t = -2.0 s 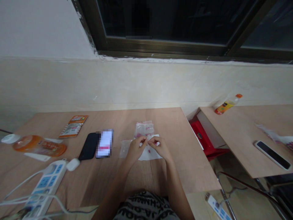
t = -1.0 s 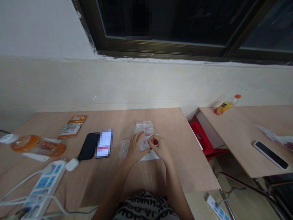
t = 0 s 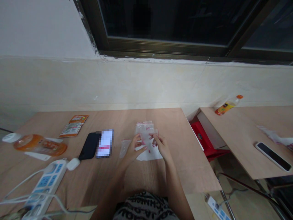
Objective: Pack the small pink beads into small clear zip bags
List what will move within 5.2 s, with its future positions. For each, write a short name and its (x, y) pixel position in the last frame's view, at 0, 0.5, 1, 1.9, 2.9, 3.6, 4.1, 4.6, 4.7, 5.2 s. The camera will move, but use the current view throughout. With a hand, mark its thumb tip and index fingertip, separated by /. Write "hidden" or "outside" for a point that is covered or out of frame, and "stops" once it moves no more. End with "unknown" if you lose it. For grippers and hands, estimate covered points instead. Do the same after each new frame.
small clear zip bag: (148, 138) (147, 137) (147, 140) (145, 141) (145, 142) (127, 149) (125, 148) stops
left hand: (147, 147)/(141, 134) (140, 139)/(141, 135) (143, 140)/(143, 136) (141, 141)/(142, 138) (142, 142)/(144, 139) (132, 160)/(128, 152) (131, 159)/(129, 155) (141, 142)/(142, 141) (141, 141)/(142, 141) (145, 142)/(146, 141)

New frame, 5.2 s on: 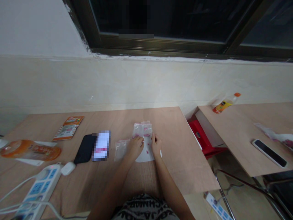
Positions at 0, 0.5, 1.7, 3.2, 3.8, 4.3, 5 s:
small clear zip bag: (139, 131) (138, 131) (137, 131) (145, 140) (146, 144) (142, 142) (144, 144)
left hand: (143, 143)/(144, 142) (143, 138)/(143, 136) (135, 130)/(134, 130) (144, 143)/(143, 142) (147, 143)/(145, 150) (140, 138)/(137, 145) (150, 153)/(146, 141)
right hand: (153, 134)/(152, 141) (153, 134)/(151, 140) (156, 135)/(153, 140) (151, 135)/(151, 141) (147, 140)/(148, 145) (146, 142)/(149, 147) (148, 142)/(148, 143)

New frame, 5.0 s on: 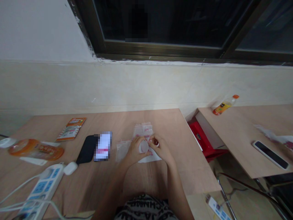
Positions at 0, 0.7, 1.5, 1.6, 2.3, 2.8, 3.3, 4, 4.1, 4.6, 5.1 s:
small clear zip bag: (145, 145) (145, 145) (146, 139) (147, 138) (147, 136) (147, 138) (144, 141) (123, 148) stops
left hand: (151, 153)/(147, 141) (147, 149)/(147, 137) (143, 146)/(142, 133) (144, 146)/(143, 134) (145, 147)/(144, 139) (144, 144)/(144, 139) (139, 142)/(140, 141) (127, 163)/(123, 152) (127, 164)/(124, 153) (129, 156)/(130, 153) (148, 135)/(149, 132)
right hand: (148, 142)/(149, 143) (145, 140)/(142, 144) (153, 134)/(150, 138) (153, 134)/(150, 138) unknown

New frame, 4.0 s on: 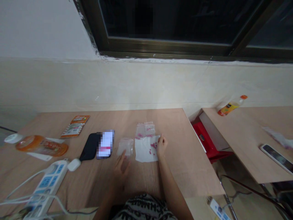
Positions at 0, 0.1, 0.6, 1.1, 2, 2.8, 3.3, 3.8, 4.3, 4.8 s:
small clear zip bag: hidden hidden (148, 130) (148, 130) (149, 129) (148, 129) (145, 129) (145, 132) (147, 131) (150, 141)
left hand: (129, 161)/(125, 151) (129, 162)/(126, 152) (131, 155)/(132, 151) (150, 134)/(151, 131) (151, 132)/(151, 132) (148, 126)/(149, 127) (138, 125)/(138, 128) (137, 129)/(139, 129) (141, 130)/(139, 129) (152, 138)/(151, 141)
right hand: (163, 135)/(160, 143) (162, 135)/(159, 143) (159, 135)/(157, 142) (157, 135)/(155, 140) (158, 135)/(155, 140) (164, 134)/(157, 136) (164, 133)/(160, 136) unknown

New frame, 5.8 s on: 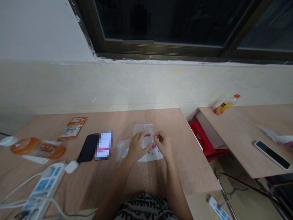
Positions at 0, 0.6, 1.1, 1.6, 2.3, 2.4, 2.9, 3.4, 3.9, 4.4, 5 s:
small clear zip bag: (148, 141) (147, 141) (147, 141) (149, 138) (149, 134) (149, 135) (149, 138) (148, 140) (144, 141) (124, 143) (126, 149)
left hand: (151, 143)/(149, 135) (149, 143)/(148, 133) (149, 145)/(147, 131) (146, 143)/(145, 130) (148, 143)/(147, 139) (147, 143)/(146, 138) (147, 141)/(148, 138) (145, 139)/(147, 139) (140, 139)/(141, 138) (131, 160)/(125, 147) (133, 162)/(127, 153)
right hand: (155, 136)/(154, 138) (149, 140)/(149, 139) (150, 138)/(148, 142) unknown

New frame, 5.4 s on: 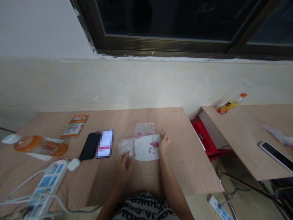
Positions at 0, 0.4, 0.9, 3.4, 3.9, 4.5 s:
left hand: (131, 159)/(129, 153) (131, 162)/(124, 151) (130, 165)/(128, 157) (150, 135)/(152, 135) (154, 139)/(155, 140) (152, 134)/(153, 134)
right hand: (167, 133)/(163, 140) (171, 131)/(167, 137) (167, 132)/(163, 139) (172, 131)/(166, 134) unknown

